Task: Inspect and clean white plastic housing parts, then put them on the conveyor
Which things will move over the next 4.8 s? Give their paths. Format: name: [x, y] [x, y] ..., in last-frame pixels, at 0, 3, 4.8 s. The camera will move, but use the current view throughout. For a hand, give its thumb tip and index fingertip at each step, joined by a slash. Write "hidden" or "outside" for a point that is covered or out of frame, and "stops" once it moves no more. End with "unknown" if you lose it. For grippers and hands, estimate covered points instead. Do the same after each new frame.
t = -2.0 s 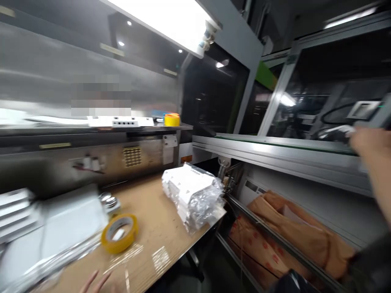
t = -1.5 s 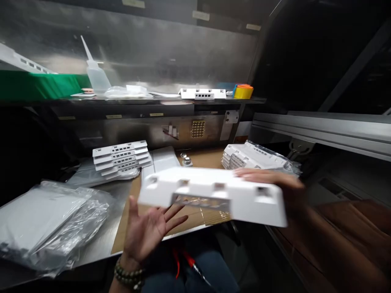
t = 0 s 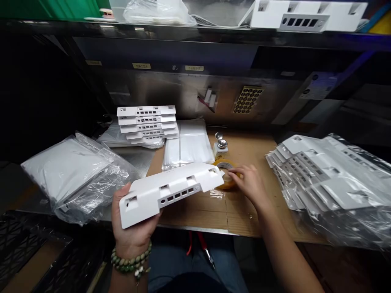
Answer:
white plastic router housing: [171, 192] [188, 201] [181, 183]
left hand: [133, 186]/[139, 181] [146, 220]/[155, 192] [150, 186]/[166, 174]
right hand: [231, 172]/[228, 171] [244, 187]/[236, 186] [245, 184]/[250, 176]

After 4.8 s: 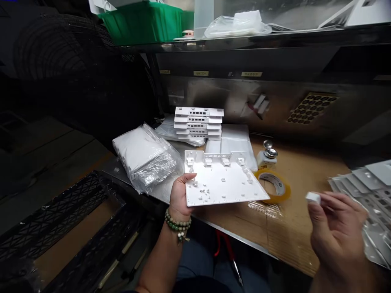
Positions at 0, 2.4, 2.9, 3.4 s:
white plastic router housing: [223, 181] [202, 204] [219, 204] [216, 207]
left hand: [198, 176]/[208, 169] [172, 201]/[177, 178] [191, 201]/[189, 175] [219, 200]/[206, 172]
right hand: [308, 200]/[315, 194] [278, 173]/[276, 167] [284, 174]/[284, 169] [227, 178]/[220, 170]

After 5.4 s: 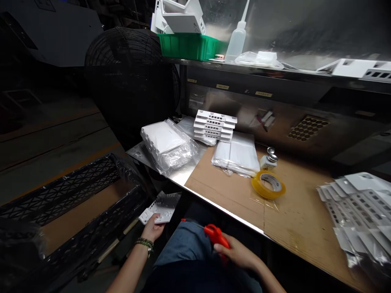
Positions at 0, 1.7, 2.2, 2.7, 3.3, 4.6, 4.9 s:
white plastic router housing: hidden [231, 214] [314, 215] [297, 200] [272, 178] [273, 195] [224, 154]
right hand: [211, 242]/[212, 238] [283, 234]/[256, 221] [373, 248]/[344, 234] [331, 220]/[311, 212] [282, 193]/[282, 184] [295, 206]/[298, 195] [256, 165]/[249, 164]

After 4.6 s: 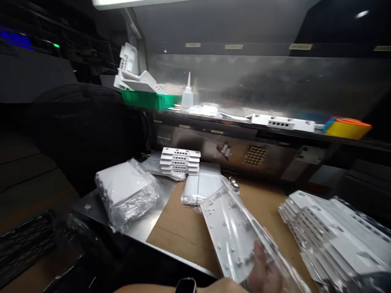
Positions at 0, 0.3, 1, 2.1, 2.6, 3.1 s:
white plastic router housing: [235, 236] [182, 198] [124, 181] [183, 213] [197, 222] [198, 220]
white plastic router housing: [181, 153] [181, 153] [182, 153] [184, 212] [192, 223] [197, 222]
left hand: outside/[268, 263] [172, 218]/[155, 201] [118, 183]/[101, 180] unknown
right hand: [254, 246]/[255, 229] [212, 206]/[209, 203] [200, 151]/[201, 152] [242, 212]/[240, 220] [257, 233]/[250, 233] [248, 231]/[243, 229]

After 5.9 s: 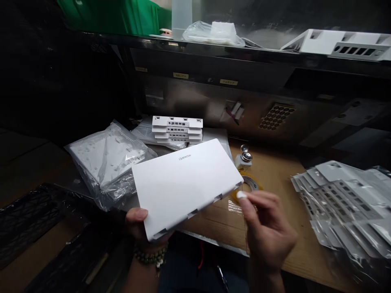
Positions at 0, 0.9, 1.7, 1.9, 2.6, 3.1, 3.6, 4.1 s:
white plastic router housing: [185, 186] [201, 196] [224, 198] [234, 190] [199, 185] [194, 185] [182, 188] [184, 191]
white plastic router housing: [185, 186] [201, 196] [224, 198] [234, 190] [199, 185] [194, 185] [182, 188] [184, 191]
right hand: [243, 196]/[245, 192] [277, 187]/[272, 185] [291, 197]/[281, 197] [324, 216]/[313, 208] [193, 244]/[184, 235] [204, 226]/[198, 219] [249, 201]/[244, 196] [256, 195]/[252, 191]

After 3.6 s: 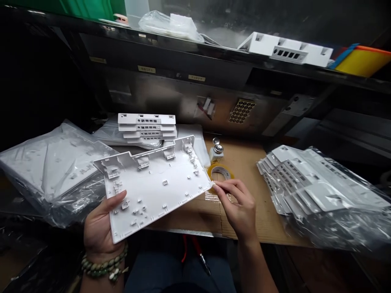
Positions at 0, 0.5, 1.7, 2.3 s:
white plastic router housing: [156, 187] [159, 189] [166, 219] hidden
white plastic router housing: [156, 187] [159, 189] [166, 219] hidden
left hand: [126, 196]/[128, 176] [129, 199]/[132, 180] [167, 213]/[163, 185] unknown
right hand: [217, 189]/[213, 185] [224, 182]/[220, 179] [164, 195]/[152, 192] [220, 175]/[224, 176]

